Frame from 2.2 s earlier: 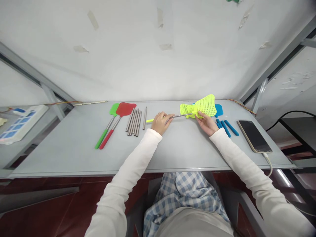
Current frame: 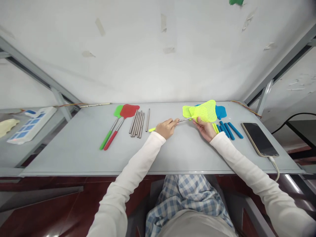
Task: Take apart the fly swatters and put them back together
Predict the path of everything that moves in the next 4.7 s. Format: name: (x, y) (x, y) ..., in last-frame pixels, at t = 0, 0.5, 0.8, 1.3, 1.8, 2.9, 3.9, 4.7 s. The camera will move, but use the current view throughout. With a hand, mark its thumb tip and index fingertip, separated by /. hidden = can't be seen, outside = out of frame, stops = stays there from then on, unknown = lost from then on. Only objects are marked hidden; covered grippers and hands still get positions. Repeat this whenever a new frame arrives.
yellow swatter head: (206, 111) (166, 89) (126, 103) (134, 108) (136, 108) stops
metal rod with yellow handle: (169, 124) (142, 123) (115, 133) (120, 131) (121, 133) stops
metal rod: hidden hidden hidden hidden hidden (161, 117) (170, 117) (175, 116)
yellow handle grip: (214, 128) (214, 128) (214, 128) (214, 128) (214, 128) (214, 128) (193, 120) (190, 121)
left hand: (176, 123)/(178, 120) (148, 118)/(147, 114) (119, 128)/(118, 124) (124, 129)/(123, 123) (127, 128)/(128, 122) (161, 124)/(160, 118) (177, 118)/(176, 116) (187, 121)/(188, 118)
right hand: (197, 118)/(199, 117) (193, 121)/(190, 118) (194, 122)/(193, 120) (194, 122)/(193, 121) (194, 123)/(193, 121) (215, 130)/(214, 126) (193, 120)/(191, 120) (188, 122)/(188, 121)

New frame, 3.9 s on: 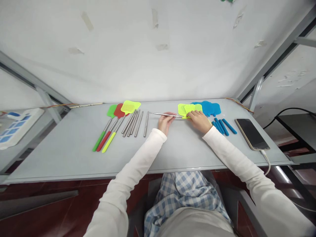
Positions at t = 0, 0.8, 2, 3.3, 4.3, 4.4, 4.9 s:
yellow swatter head: (196, 109) (196, 109) (200, 99) (204, 105) (194, 109) (194, 110) (139, 93)
metal rod: (165, 115) (170, 114) (185, 114) (180, 114) (170, 117) (170, 118) (127, 115)
yellow handle grip: (188, 117) (185, 118) (172, 119) (160, 121) (150, 123) (150, 123) (119, 129)
left hand: (173, 116)/(171, 113) (182, 118)/(183, 115) (177, 118)/(179, 114) (174, 118)/(175, 115) (166, 119)/(166, 116) (167, 120)/(167, 116) (129, 117)/(129, 117)
right hand: (188, 117)/(187, 117) (183, 119)/(183, 118) (206, 103)/(205, 103) (191, 113)/(193, 110) (197, 109)/(196, 108) (197, 109)/(196, 108) (194, 111)/(192, 110)

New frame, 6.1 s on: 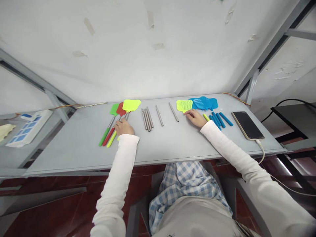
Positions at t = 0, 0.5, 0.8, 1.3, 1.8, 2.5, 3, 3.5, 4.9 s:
yellow swatter head: (132, 105) (140, 104) stops
metal rod: (173, 111) (173, 111) (173, 111) (180, 109) (168, 106) (169, 107) (170, 105) (173, 110) (182, 102)
yellow handle grip: (206, 117) (206, 117) (203, 119) (198, 122) (189, 115) (188, 111) (189, 110) (186, 114) (168, 110)
left hand: (127, 126)/(125, 120) (155, 118)/(157, 114) (180, 115)/(174, 113) (179, 112)/(177, 113) (176, 107)/(173, 105) (172, 105)/(174, 107) (176, 105)/(177, 107) (185, 114)/(187, 112) (175, 109)/(174, 108)
right hand: (187, 114)/(184, 115) (182, 120)/(179, 117) (192, 113)/(190, 113) (194, 124)/(192, 118) (188, 115)/(188, 116) (188, 111)/(184, 111) (189, 109)/(186, 108) (185, 113)/(184, 110) (190, 107)/(190, 106)

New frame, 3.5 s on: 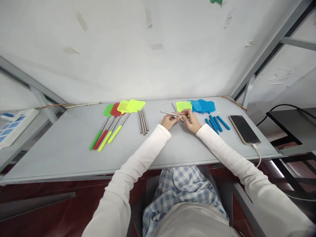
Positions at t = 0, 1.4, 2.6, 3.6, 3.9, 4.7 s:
yellow swatter head: (184, 106) (187, 106) (198, 99) (194, 101) (194, 111) (190, 113)
metal rod: (170, 114) (180, 106) (178, 108) (173, 110) (173, 116) (170, 119)
yellow handle grip: (183, 117) (165, 113) (161, 113) (159, 116) (157, 119) (155, 122)
left hand: (183, 117)/(184, 115) (173, 111)/(172, 111) (171, 112)/(168, 112) (168, 114)/(166, 114) (168, 117)/(166, 117) (165, 120)/(162, 121)
right hand: (183, 116)/(182, 113) (188, 110)/(188, 108) (193, 107)/(194, 103) (200, 100)/(197, 100) (195, 105)/(196, 104) (198, 104)/(193, 107)

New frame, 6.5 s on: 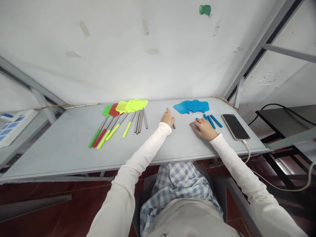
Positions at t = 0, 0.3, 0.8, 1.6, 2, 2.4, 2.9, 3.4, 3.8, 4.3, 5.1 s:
metal rod: (171, 118) (169, 116) (159, 108) (160, 109) (161, 110) (161, 110) (164, 104) (176, 111) (176, 112) (173, 110) (174, 110)
blue handle grip: (199, 122) (194, 122) (178, 113) (180, 111) (178, 112) (173, 115) (162, 122) (156, 117) stops
blue swatter head: (193, 105) (193, 105) (193, 105) (193, 105) (193, 105) (193, 105) (191, 106) (193, 101) (188, 98) (191, 97) (191, 99)
left hand: (174, 118)/(172, 113) (171, 116)/(170, 113) (162, 107)/(158, 108) (162, 109)/(158, 109) (166, 110)/(162, 110) (170, 110)/(171, 112) (164, 105)/(168, 112) (171, 115)/(172, 113) stops
right hand: (195, 125)/(192, 123) (194, 125)/(195, 119) (180, 114)/(177, 113) (182, 112)/(179, 111) (179, 113)/(177, 112) (175, 114)/(174, 113) (187, 112)/(192, 106) (196, 100)/(195, 102) (190, 101)/(193, 105) (188, 104)/(192, 105) (188, 104)/(191, 106)

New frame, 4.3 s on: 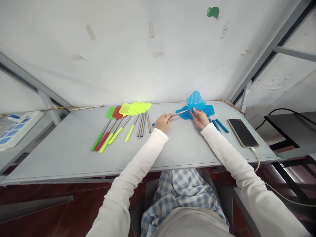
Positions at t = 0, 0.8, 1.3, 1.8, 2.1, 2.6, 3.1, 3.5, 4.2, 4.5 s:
metal rod: (178, 114) (178, 114) (178, 114) (178, 114) (178, 114) (175, 118) (174, 119) (145, 111) (137, 118) (138, 118)
blue handle grip: (159, 122) (159, 122) (159, 122) (160, 124) (159, 124) (154, 123) (153, 124) (137, 124) (134, 128) (135, 129)
blue swatter head: (196, 101) (196, 103) (196, 104) (196, 103) (196, 103) (195, 111) (194, 113) (159, 89) (141, 101) (142, 102)
bunch of metal rods: (144, 124) (144, 124) (144, 124) (144, 124) (144, 124) (144, 124) (144, 124) (144, 124) (148, 127) (152, 125)
left hand: (173, 118)/(173, 115) (173, 118)/(174, 115) (173, 118)/(173, 115) (173, 119)/(174, 116) (173, 118)/(173, 116) (171, 120)/(171, 117) (171, 121)/(171, 118) (144, 118)/(142, 117) (137, 128)/(136, 120) unknown
right hand: (192, 108)/(196, 109) (192, 108)/(196, 110) (192, 108)/(196, 110) (191, 110)/(195, 110) (190, 111)/(194, 112) (196, 106)/(196, 108) (195, 109)/(195, 110) (192, 111)/(187, 111) (150, 126)/(149, 123) (150, 127)/(149, 121)

